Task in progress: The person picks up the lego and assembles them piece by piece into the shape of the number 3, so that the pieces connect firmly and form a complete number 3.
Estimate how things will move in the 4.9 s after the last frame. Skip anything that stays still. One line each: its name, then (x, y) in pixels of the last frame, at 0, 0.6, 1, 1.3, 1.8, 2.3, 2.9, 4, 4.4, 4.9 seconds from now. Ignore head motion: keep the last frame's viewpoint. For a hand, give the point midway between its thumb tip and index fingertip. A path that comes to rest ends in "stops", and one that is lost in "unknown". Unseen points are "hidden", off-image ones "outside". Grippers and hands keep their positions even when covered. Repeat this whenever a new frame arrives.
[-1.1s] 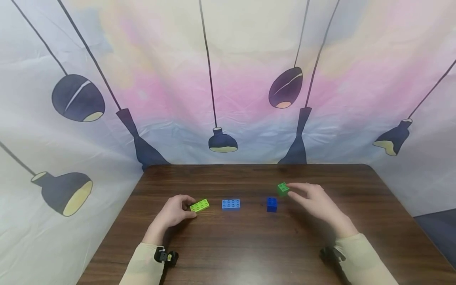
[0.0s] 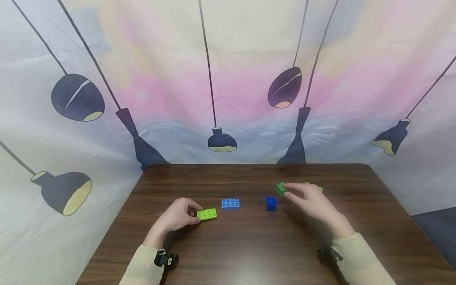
lime green 2x4 lego brick: (207, 215) (234, 217) (254, 219) (257, 223) (255, 225) stops
left hand: (194, 217) (221, 219) (241, 221) (243, 224) (242, 227) stops
right hand: (278, 190) (269, 195) (266, 196) (266, 198) (266, 202) (266, 205) (267, 206) stops

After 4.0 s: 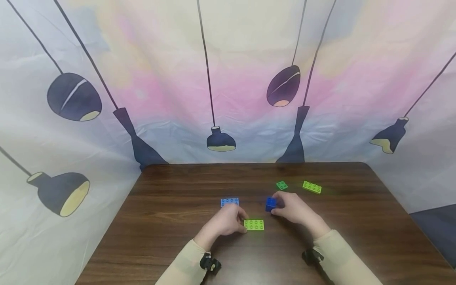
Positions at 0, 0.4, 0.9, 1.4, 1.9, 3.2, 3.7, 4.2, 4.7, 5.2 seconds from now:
dark blue 2x2 lego brick: (271, 204) (272, 205) (272, 205) (272, 206) (269, 208) (261, 220) stops
right hand: (267, 207) (267, 208) (268, 207) (268, 208) (264, 211) (256, 224) (255, 225) (255, 225) (253, 224) (254, 220)

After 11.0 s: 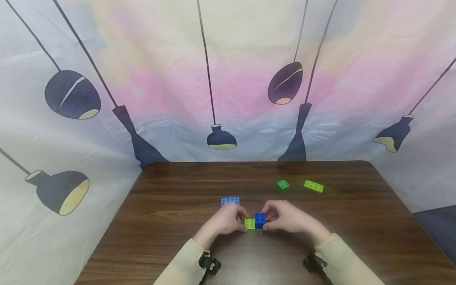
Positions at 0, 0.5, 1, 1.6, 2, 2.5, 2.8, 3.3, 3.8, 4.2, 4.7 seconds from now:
light blue 2x4 lego brick: (230, 200) (230, 200) (230, 200) (230, 205) (229, 207) (229, 207) (230, 207) (230, 207) (231, 206) (236, 206) (243, 208)
left hand: (242, 227) (242, 218) (230, 198) (226, 207) (226, 209) (226, 209) (226, 209) (226, 209) (228, 206) (233, 207) (241, 209)

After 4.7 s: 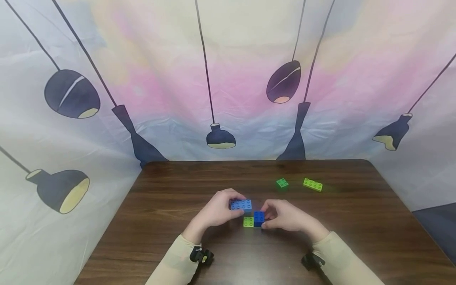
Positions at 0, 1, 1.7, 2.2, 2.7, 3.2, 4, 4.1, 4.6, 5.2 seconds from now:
light blue 2x4 lego brick: (242, 206) (250, 213) (254, 213) stops
left hand: (240, 207) (249, 214) (252, 215) stops

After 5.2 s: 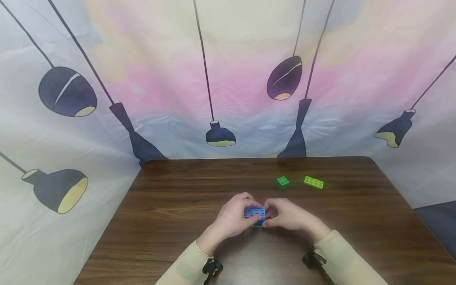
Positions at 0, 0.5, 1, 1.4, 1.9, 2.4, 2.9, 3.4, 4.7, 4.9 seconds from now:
left hand: (256, 214) (256, 214) (256, 214) (252, 213) (245, 212) stops

